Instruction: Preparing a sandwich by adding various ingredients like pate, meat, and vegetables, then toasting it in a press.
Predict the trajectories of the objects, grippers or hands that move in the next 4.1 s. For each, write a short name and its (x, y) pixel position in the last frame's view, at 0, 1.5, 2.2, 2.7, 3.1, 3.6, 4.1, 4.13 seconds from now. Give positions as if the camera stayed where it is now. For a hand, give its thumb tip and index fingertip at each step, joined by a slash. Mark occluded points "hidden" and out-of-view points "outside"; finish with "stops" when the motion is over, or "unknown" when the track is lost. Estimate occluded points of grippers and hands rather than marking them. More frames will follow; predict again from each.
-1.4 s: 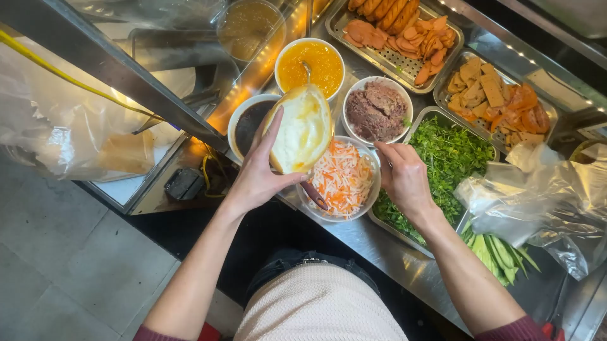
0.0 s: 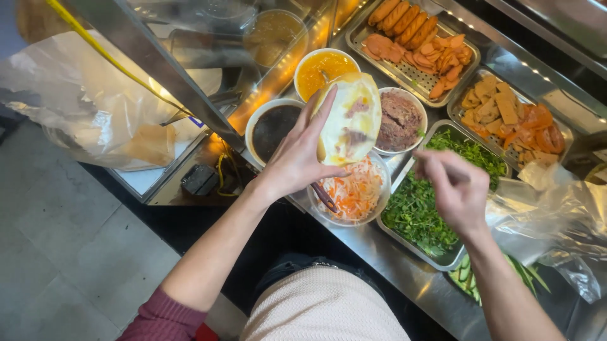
split bread roll: (349, 119) (324, 112) (343, 138) (315, 125) (305, 134) (297, 131) (302, 139) (300, 141)
metal pate spoon: (438, 166) (393, 138) (413, 119) (387, 188) (404, 145) (379, 183) (416, 143) (416, 143)
left hand: (348, 175)/(336, 82) (310, 174)/(315, 94) (331, 198)/(333, 111) (316, 176)/(283, 91) (307, 189)/(281, 108) (300, 184)/(269, 97) (297, 190)/(279, 108) (296, 190)/(279, 107)
right hand: (424, 158)/(414, 155) (415, 137)/(404, 132) (436, 125)/(420, 115) (405, 211)/(394, 206) (414, 150)/(406, 140) (403, 217)/(397, 206) (444, 150)/(436, 143) (436, 151)/(428, 143)

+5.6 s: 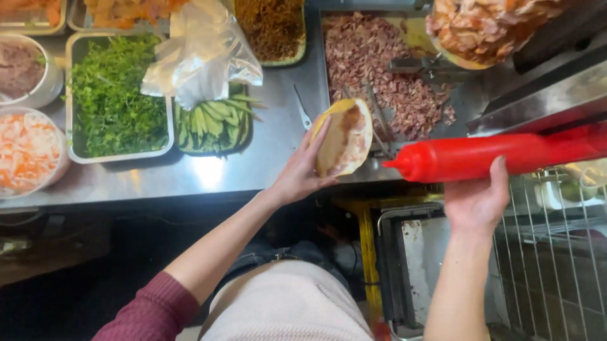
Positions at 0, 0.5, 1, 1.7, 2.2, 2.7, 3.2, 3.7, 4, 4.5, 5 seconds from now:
split bread roll: (341, 138) (314, 140) (307, 146) (338, 120) (283, 120) (53, 180) (25, 173) (26, 165) (32, 159) (65, 137) (56, 144)
red squeeze bottle: (469, 158) (429, 165) (451, 138) (509, 157) (479, 159) stops
metal tongs: (379, 123) (379, 123) (379, 123) (379, 123) (375, 115) (221, 125) (152, 121) (168, 139) (156, 126) (127, 144) (122, 124)
bunch of chopped herbs: hidden hidden hidden hidden hidden hidden hidden hidden hidden (43, 135) (68, 153)
left hand: (340, 181)/(331, 116) (316, 185)/(298, 119) (309, 194)/(290, 123) (344, 158)/(320, 98) (292, 145)/(256, 101) (94, 194)/(5, 174) (59, 196)/outside (64, 191)/outside (69, 186)/outside (111, 162)/(21, 126) (108, 180)/(11, 136)
right hand: (499, 159)/(487, 137) (379, 164)/(427, 142) (389, 133)/(442, 112) (509, 158)/(446, 165) (370, 135)/(392, 123) (226, 150)/(229, 122) (147, 149)/(145, 125) (162, 162)/(167, 138) (152, 156)/(150, 130) (112, 180)/(112, 153) (107, 158)/(105, 129)

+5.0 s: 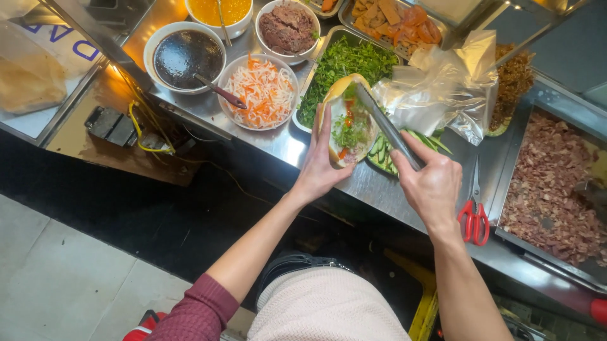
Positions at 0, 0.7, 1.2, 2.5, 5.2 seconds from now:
split bread roll: (347, 119) (313, 111) (317, 117) (372, 139) (459, 173)
metal tongs: (389, 128) (394, 147) (398, 130) (473, 184) hidden
bunch of chopped herbs: (349, 131) (315, 114) (317, 119) (384, 140) hidden
left hand: (353, 164)/(328, 98) (327, 148)/(287, 92) (327, 152)/(292, 95) (387, 174)/(361, 116) outside
right hand: (390, 154)/(400, 131) (399, 171)/(407, 151) (403, 158)/(413, 138) (486, 203)/(486, 190) unknown

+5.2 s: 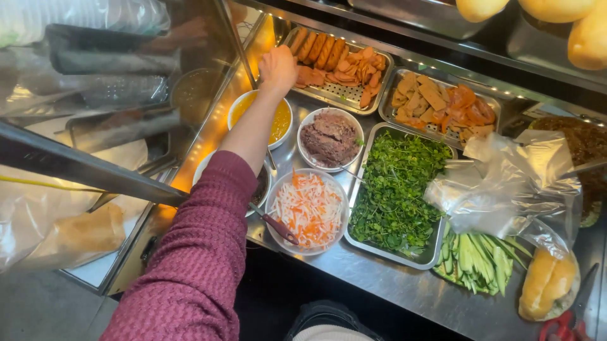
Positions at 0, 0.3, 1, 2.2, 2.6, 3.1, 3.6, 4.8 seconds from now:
metal tongs: hidden hidden (354, 98) outside outside outside outside outside
red-handled scissors: (574, 314) (578, 325) (568, 329) outside outside outside outside outside
grilled sausage: (298, 41) (298, 41) (381, 66) outside outside outside outside outside
left hand: (292, 63)/(287, 67) (319, 74)/(319, 79) (357, 103)/(353, 119) outside outside outside outside outside

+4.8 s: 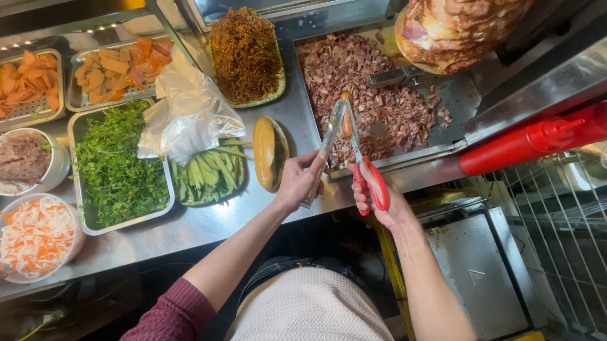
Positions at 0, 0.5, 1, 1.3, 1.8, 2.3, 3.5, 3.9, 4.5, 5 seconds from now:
split bread roll: (270, 153) (270, 153) (270, 153) (270, 153) (270, 153) (270, 153) (285, 132) (290, 141) (297, 134) (307, 131)
metal tongs: (327, 147) (325, 149) (330, 143) (332, 150) (323, 159) (327, 141) (353, 155) (354, 157) (360, 152) (382, 153)
red-handled scissors: (362, 163) (361, 158) (362, 159) (362, 159) (370, 165) (385, 135) (389, 143) stops
grilled sausage: (346, 114) (344, 106) (348, 111) (349, 120) (351, 136) (338, 135) (328, 137) (329, 132) (291, 129) (303, 125)
bunch of chopped herbs: hidden hidden hidden hidden hidden hidden (279, 138) (284, 145) (295, 146) (306, 141)
cucumber strip: hidden hidden hidden hidden hidden hidden (276, 142) (283, 149) (295, 157) (309, 152)
left hand: (326, 153)/(333, 162) (326, 159)/(332, 176) (330, 152)/(336, 170) (328, 161)/(333, 165) (326, 163)/(324, 180) (334, 144)/(330, 150) (290, 165)/(264, 122) (299, 174)/(266, 124) (312, 170)/(270, 122) (323, 167)/(283, 121)
right hand: (359, 159)/(349, 167) (356, 156)/(348, 162) (357, 156)/(347, 164) (356, 156)/(349, 163) (361, 161)/(359, 173) (381, 153)/(392, 141) (356, 177)/(366, 164) (362, 177)/(371, 163) (362, 172)/(373, 158) (389, 172)/(396, 163)

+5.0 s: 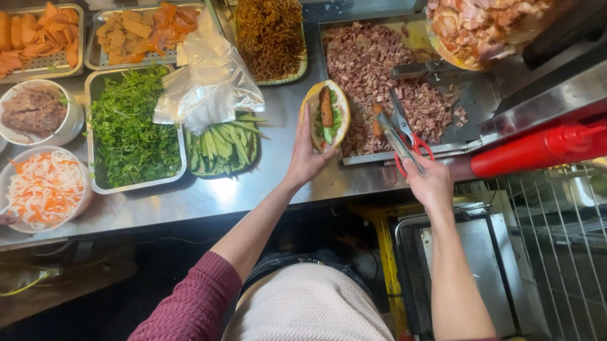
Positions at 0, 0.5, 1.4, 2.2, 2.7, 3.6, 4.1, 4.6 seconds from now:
split bread roll: (326, 116) (290, 111) outside outside outside outside outside outside
metal tongs: (399, 144) (342, 143) (41, 211) outside outside outside (130, 157) (99, 173)
grilled sausage: (326, 107) (286, 96) outside outside hidden hidden hidden hidden
sausage half: (377, 120) (293, 125) outside outside outside outside outside outside
bunch of chopped herbs: (327, 123) (208, 165) outside outside hidden hidden outside outside
brown-handled sauce spoon: (2, 222) (2, 222) (2, 222) (2, 222) (2, 222) (2, 222) (2, 222) outside
left hand: (340, 151)/(306, 101) (320, 143)/(263, 103) outside outside outside outside outside outside
right hand: (405, 163)/(412, 156) (354, 167)/(358, 145) (84, 214)/(76, 195) outside outside outside (159, 166)/(164, 143) outside

